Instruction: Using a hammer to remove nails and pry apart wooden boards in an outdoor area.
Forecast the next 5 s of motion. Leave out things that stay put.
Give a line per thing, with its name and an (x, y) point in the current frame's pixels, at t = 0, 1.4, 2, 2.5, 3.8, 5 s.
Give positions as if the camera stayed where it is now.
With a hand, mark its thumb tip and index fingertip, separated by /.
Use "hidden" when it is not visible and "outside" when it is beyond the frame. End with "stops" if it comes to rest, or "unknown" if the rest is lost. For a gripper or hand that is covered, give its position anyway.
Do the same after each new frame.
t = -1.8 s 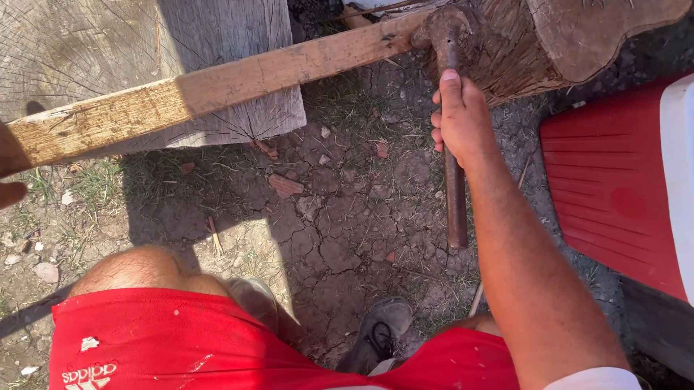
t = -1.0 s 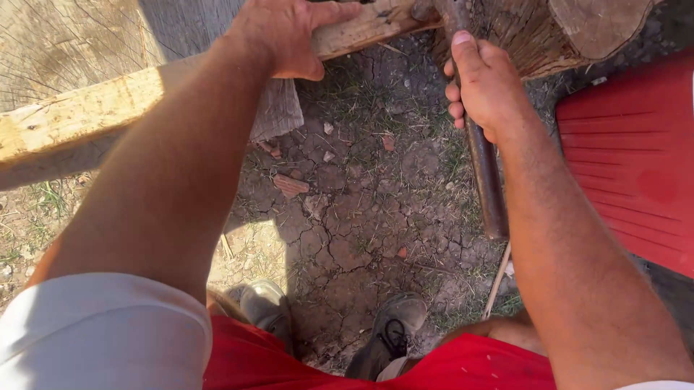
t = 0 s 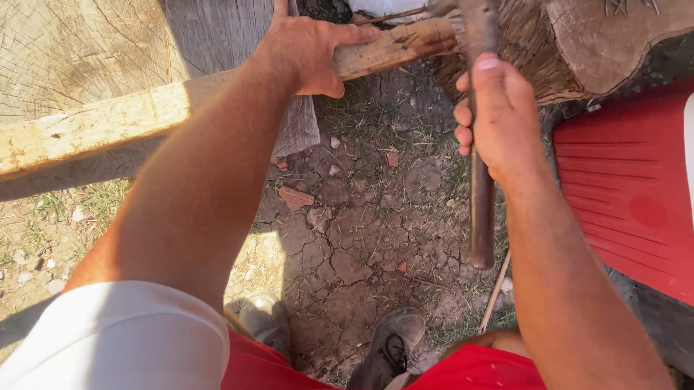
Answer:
claw hammer: (481, 114) (459, 125) (506, 99) (468, 105) (469, 90) (463, 111)
long narrow wooden plank: (179, 102) (195, 99) (199, 105) (196, 101) (192, 116) (198, 123)
right hand: (491, 55)/(467, 84) (472, 87)/(453, 109) (533, 47)/(498, 68) (488, 86)/(462, 94) (479, 57)/(451, 74) (498, 37)/(471, 70)

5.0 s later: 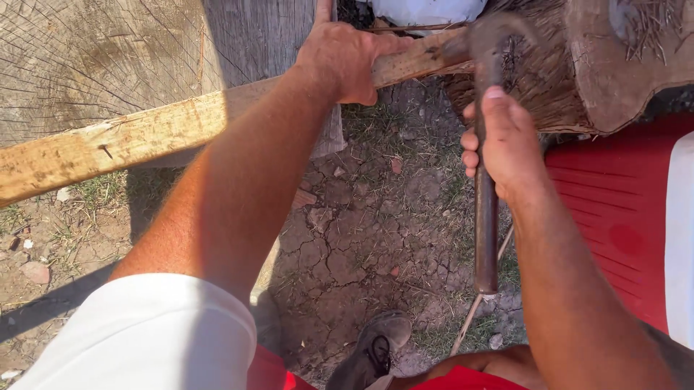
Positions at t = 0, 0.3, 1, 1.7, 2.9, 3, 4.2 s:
claw hammer: (488, 135) (547, 116) (478, 171) (503, 80) outside (549, 9) (448, 115)
long narrow wooden plank: (211, 116) (214, 114) (210, 117) (209, 125) (209, 136) (208, 135) (197, 126)
left hand: (369, 92)/(405, 39) (367, 94)/(404, 40) (369, 93)/(405, 38) (362, 80)/(401, 25) (362, 77)/(406, 30) (361, 76)/(404, 30) (367, 88)/(401, 26)
right hand: (533, 71)/(499, 97) (578, 68)/(531, 85) (486, 146)/(469, 152) (509, 97)/(520, 68) (553, 34)/(570, 11) (553, 34)/(570, 11) (491, 89)/(447, 96)

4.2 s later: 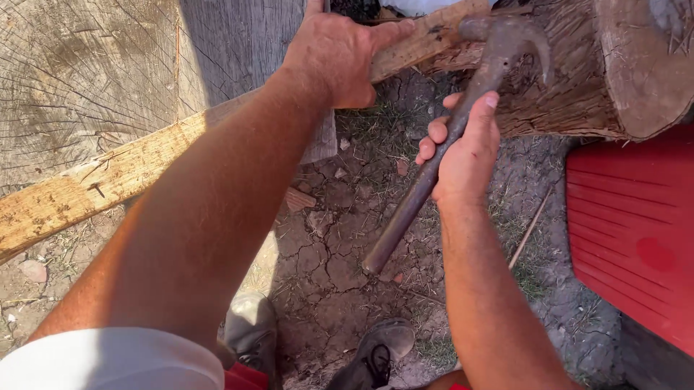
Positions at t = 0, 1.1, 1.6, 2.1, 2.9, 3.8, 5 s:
claw hammer: (455, 130) (449, 116) (479, 107) (440, 113) (488, 114) (478, 130) (516, 99)
long narrow wooden plank: (190, 135) (181, 138) (191, 137) (187, 144) (194, 148) (201, 151) (203, 146)
left hand: (370, 96)/(408, 30) (371, 89)/(405, 23) (373, 85)/(409, 26) stops
right hand: (504, 103)/(456, 108) (484, 89)/(450, 94) (505, 97)/(469, 99) (481, 88)/(448, 99) (541, 53)/(508, 68) (529, 64)/(498, 74) (538, 64)/(514, 65)

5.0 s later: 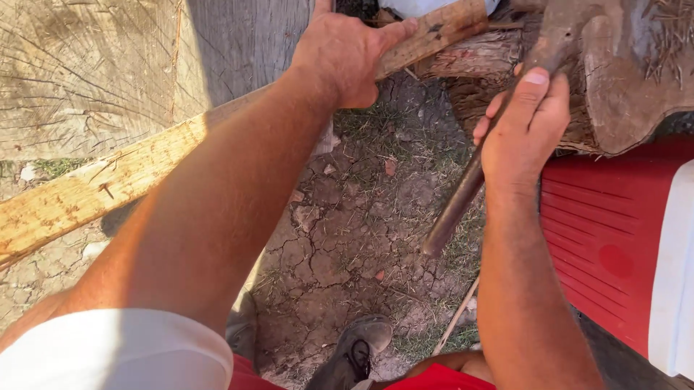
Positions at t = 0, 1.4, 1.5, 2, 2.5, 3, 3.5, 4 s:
claw hammer: (510, 114) (479, 133) (488, 177) (404, 265) (400, 268) (390, 258) (395, 266) outside
long narrow wooden plank: (190, 138) (184, 143) (187, 148) (186, 98) (175, 92) (177, 111) (147, 126) (176, 128)
left hand: (365, 85)/(405, 27) (368, 89)/(405, 25) (364, 85)/(404, 28) (354, 39)/(366, 19) (331, 88)/(341, 16) (336, 114)/(350, 49) (334, 118)/(347, 55) (298, 108)/(327, 58)
right hand: (524, 80)/(501, 79) (484, 96)/(464, 100) (474, 149)/(468, 153) (406, 238)/(421, 220) (468, 289)/(464, 291) (372, 278)/(391, 268) (380, 279)/(393, 278) (406, 375)/(409, 387)

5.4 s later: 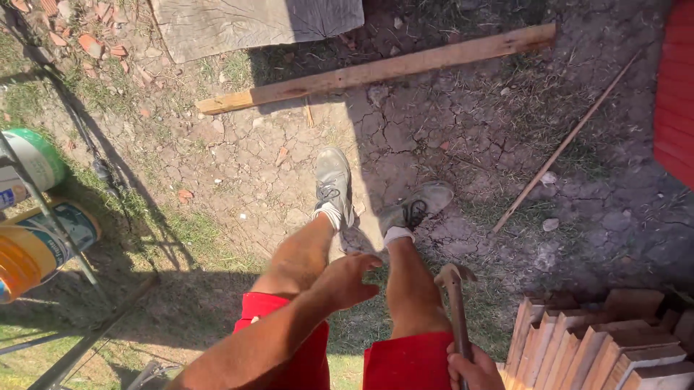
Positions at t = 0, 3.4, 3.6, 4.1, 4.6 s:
claw hammer: (460, 325) (451, 245) (459, 257) (338, 214) (429, 74)
left hand: (373, 291)/(381, 264) (347, 253)/(345, 233) (329, 289)/(330, 270) (281, 262)/(293, 243) (328, 243)/(334, 229)
right hand: (451, 353)/(447, 353) (493, 314)/(499, 328) (499, 305)/(505, 313) (445, 265)/(454, 276) (484, 138)/(487, 153)

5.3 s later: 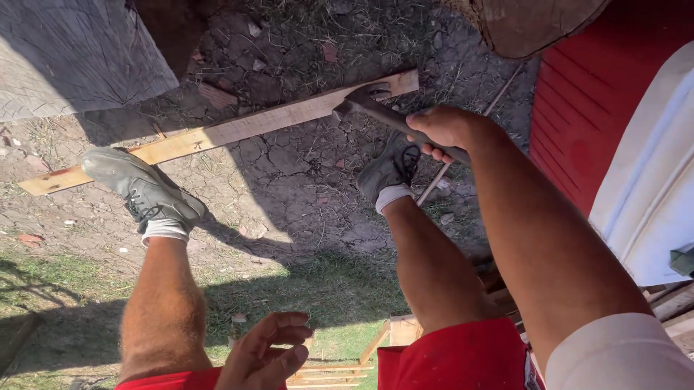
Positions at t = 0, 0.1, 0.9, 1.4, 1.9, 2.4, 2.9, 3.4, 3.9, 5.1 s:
claw hammer: (403, 124) (402, 126) (361, 151) (359, 148) (301, 161) (281, 230) (320, 197) (387, 148) (402, 147) (279, 173)
left hand: (302, 352)/(306, 321) (309, 353)/(311, 324) (319, 170)/(332, 184) (367, 169)/(378, 189) (260, 186)/(260, 204) (224, 297)/(244, 300) (349, 234)/(340, 217) (424, 156)/(407, 155) (438, 165)/(426, 162) (264, 227)/(273, 212)
right hand: (409, 118)/(409, 141) (409, 125)/(413, 146) (346, 168)/(360, 155) (336, 160)/(346, 160) (281, 165)/(296, 169) (352, 170)/(344, 169) (384, 204)/(364, 200) (440, 178)/(430, 171) (470, 174)/(450, 166) (251, 198)/(246, 190)

